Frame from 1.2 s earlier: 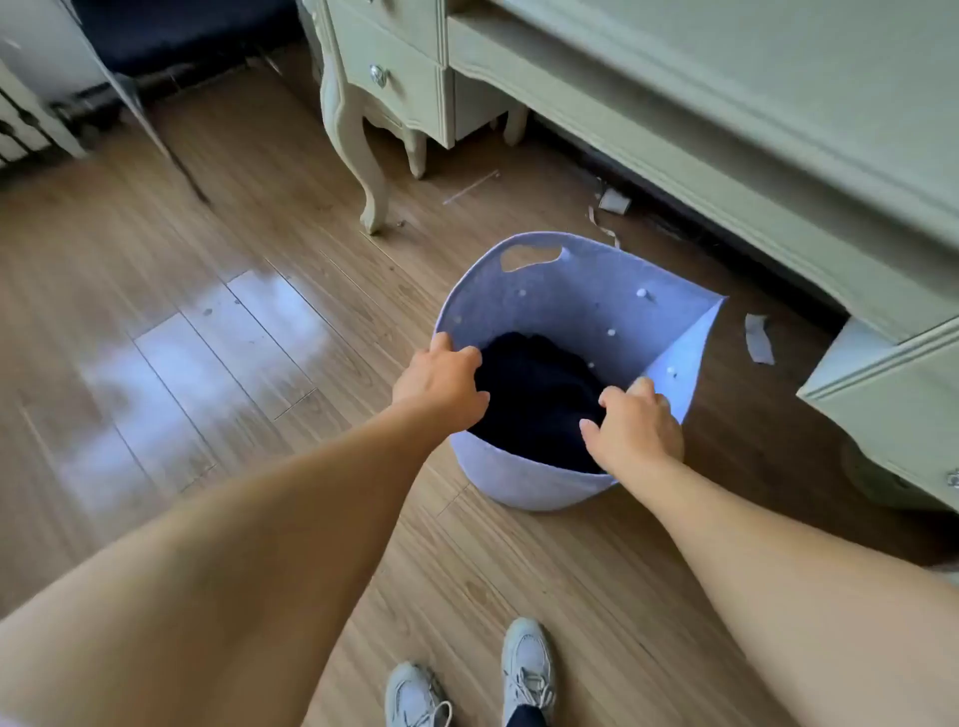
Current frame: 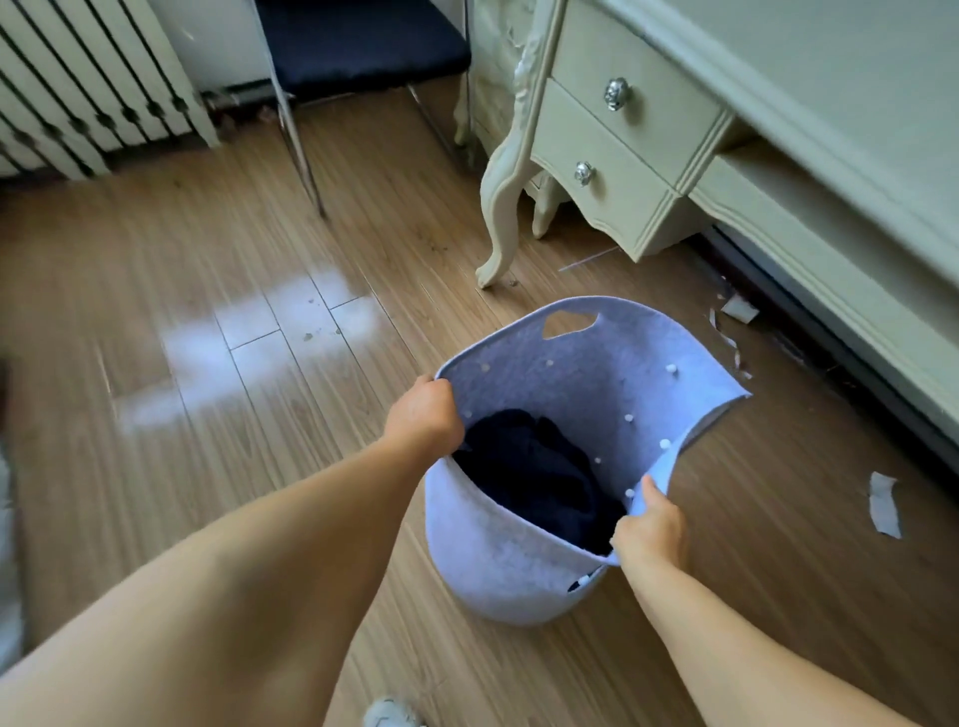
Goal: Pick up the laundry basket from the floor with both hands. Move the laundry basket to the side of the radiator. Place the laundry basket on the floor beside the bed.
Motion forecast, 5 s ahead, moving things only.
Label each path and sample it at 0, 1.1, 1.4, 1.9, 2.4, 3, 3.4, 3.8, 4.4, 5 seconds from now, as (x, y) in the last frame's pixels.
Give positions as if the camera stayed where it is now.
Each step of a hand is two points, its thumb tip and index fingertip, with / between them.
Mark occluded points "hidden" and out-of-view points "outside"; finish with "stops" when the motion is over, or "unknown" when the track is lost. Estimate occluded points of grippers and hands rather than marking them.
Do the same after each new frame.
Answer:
lavender felt laundry basket: (557, 450) (234, 240) (183, 182) (56, 92) outside outside outside outside outside outside
left hand: (446, 422)/(443, 405) (147, 210)/(167, 195) (90, 147)/(113, 141) outside outside outside outside outside outside outside
right hand: (636, 527)/(646, 471) (248, 294)/(290, 275) (191, 232)/(236, 218) (80, 122)/(110, 104) outside outside outside outside outside outside

